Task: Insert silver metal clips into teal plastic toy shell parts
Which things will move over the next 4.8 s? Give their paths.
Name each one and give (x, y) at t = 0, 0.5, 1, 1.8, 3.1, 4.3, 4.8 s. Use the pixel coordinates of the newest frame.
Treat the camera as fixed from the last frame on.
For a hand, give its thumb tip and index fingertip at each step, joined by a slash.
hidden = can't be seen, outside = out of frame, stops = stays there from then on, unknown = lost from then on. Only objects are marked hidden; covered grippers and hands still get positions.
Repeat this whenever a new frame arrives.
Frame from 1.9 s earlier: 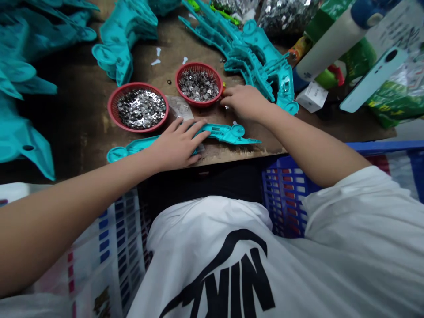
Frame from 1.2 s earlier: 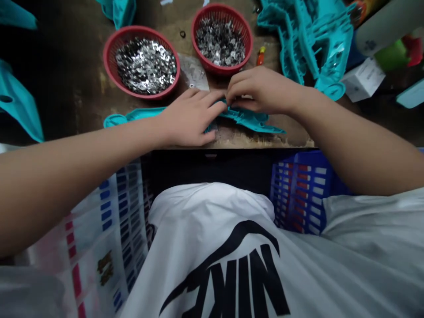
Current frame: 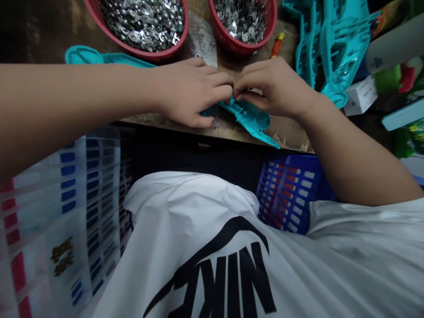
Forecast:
silver metal clip: hidden hidden hidden (237, 72) (223, 85) (225, 90) (222, 88)
left hand: (224, 129)/(229, 105) (214, 122)/(225, 101) (218, 121)/(231, 87) (218, 120)/(241, 75) (215, 99)/(223, 88) (214, 107)/(216, 106) (214, 103)/(218, 103)
right hand: (235, 98)/(226, 101) (256, 69)/(247, 65) (249, 79)/(244, 75) (238, 90)/(233, 87) (220, 86)/(223, 85) (229, 96)/(226, 96) (241, 79)/(232, 69)

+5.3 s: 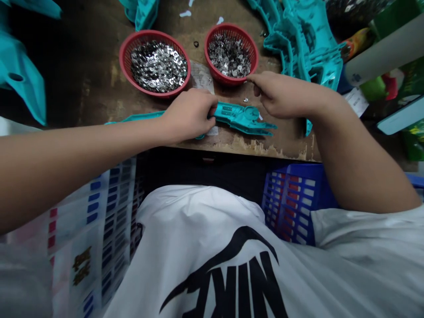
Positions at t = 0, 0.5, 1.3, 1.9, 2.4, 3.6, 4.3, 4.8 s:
teal plastic toy shell: (197, 117) (198, 117) (198, 116) (200, 117) (201, 117) (203, 116) (206, 111) (191, 114)
small orange and yellow tool: hidden hidden hidden hidden (242, 90) (260, 70) stops
left hand: (211, 117)/(212, 120) (211, 115)/(215, 115) (216, 116)/(222, 112) (214, 115)/(221, 101) (214, 115)/(220, 106) (213, 117)/(213, 107) (211, 100)/(207, 103) (158, 108)/(144, 105)
right hand: (245, 102)/(238, 94) (248, 97)/(236, 82) (230, 117)/(229, 114) (233, 110)/(233, 109) (239, 86)/(233, 80) (235, 120)/(229, 119) (236, 125)/(225, 115) (227, 129)/(217, 96)

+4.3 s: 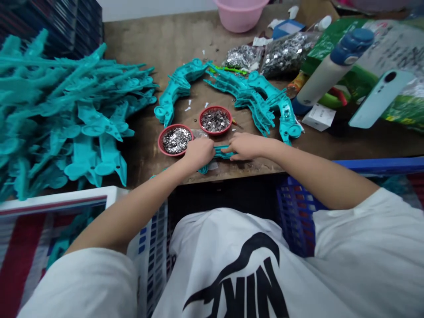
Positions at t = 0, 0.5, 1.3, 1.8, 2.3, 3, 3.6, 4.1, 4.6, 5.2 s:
teal plastic toy shell: (207, 155) (198, 159) (210, 156) (210, 156) (210, 156) (210, 156) hidden hidden hidden hidden
teal plastic toy shell: hidden hidden hidden outside hidden hidden (203, 153) (209, 156) stops
left hand: (208, 148)/(207, 149) (178, 162)/(170, 162) (76, 112)/(37, 77) outside unknown
right hand: (230, 158)/(222, 153) (226, 161)/(213, 143) (226, 155)/(218, 133) (231, 142)/(221, 134) (226, 129)/(217, 123) unknown

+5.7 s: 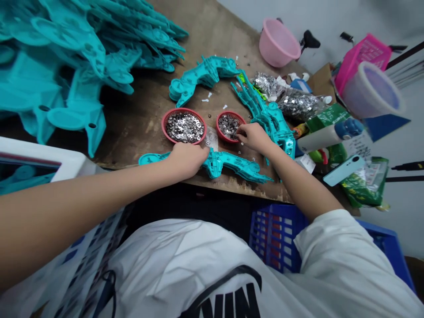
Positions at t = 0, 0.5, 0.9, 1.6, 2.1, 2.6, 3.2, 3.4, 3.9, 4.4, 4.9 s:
silver metal clip: hidden hidden hidden hidden hidden (238, 132) (222, 143) (225, 141) (235, 148) (243, 154) hidden
left hand: (194, 160)/(202, 154) (195, 158)/(204, 154) (195, 161)/(201, 153) (195, 162)/(197, 149) (192, 162)/(196, 146) (192, 161)/(197, 145) (227, 146)/(223, 140) (214, 150)/(218, 145) (191, 154)/(193, 158) (192, 156)/(191, 162) (189, 153)/(187, 159)
right hand: (239, 135)/(234, 135) (242, 131)/(240, 132) (241, 132)/(237, 131) (239, 134)/(234, 129) (240, 132)/(234, 128) (237, 134)/(234, 132) (221, 147)/(216, 143) (225, 145)/(222, 142) (265, 114)/(260, 111) (237, 155)/(238, 153) (238, 159)/(232, 156)

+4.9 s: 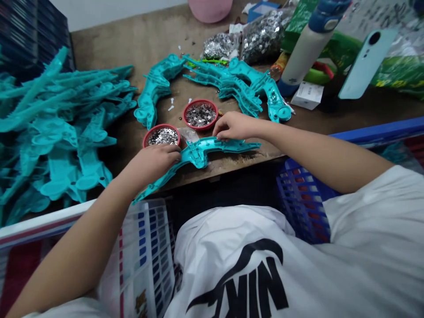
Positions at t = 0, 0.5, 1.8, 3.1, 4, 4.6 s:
silver metal clip: hidden hidden hidden hidden (176, 120) (210, 127)
left hand: (174, 160)/(180, 165) (185, 136)/(188, 139) (206, 164)/(216, 145) (173, 135)/(167, 141) (177, 122)/(173, 123) (212, 157)/(213, 135)
right hand: (219, 139)/(212, 140) (222, 142)/(213, 144) (221, 138)/(223, 135) (220, 135)/(222, 134) (204, 138)/(199, 127) (211, 129)/(210, 132)

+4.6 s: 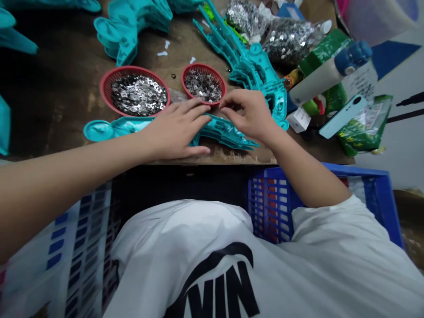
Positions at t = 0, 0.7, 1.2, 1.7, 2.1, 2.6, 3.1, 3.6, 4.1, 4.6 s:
teal plastic toy shell: (193, 127) (188, 134) (188, 134) (187, 133) (192, 136) (185, 135) (186, 132) (186, 130) (183, 132) (182, 132)
small orange and yellow tool: (226, 103) (226, 103) (226, 103) (226, 103) (235, 100) (251, 94) hidden hidden hidden (240, 127)
silver metal clip: (218, 108) (213, 126) (213, 125) (208, 127) (208, 127) (208, 127) hidden hidden hidden hidden
left hand: (206, 143)/(213, 119) (201, 160)/(214, 142) (200, 159)/(215, 141) (202, 160)/(217, 136) (195, 156)/(216, 133) (201, 153)/(219, 128) (194, 150)/(209, 119) (195, 150)/(208, 119) (189, 150)/(211, 120) (188, 146)/(207, 122)
right hand: (217, 111)/(213, 113) (214, 130)/(213, 132) (214, 129)/(210, 131) (233, 108)/(232, 107) (229, 102)/(227, 102) (270, 88)/(258, 89) (227, 106)/(223, 108) (214, 130)/(209, 134) (210, 131)/(213, 132) (224, 108)/(221, 106)

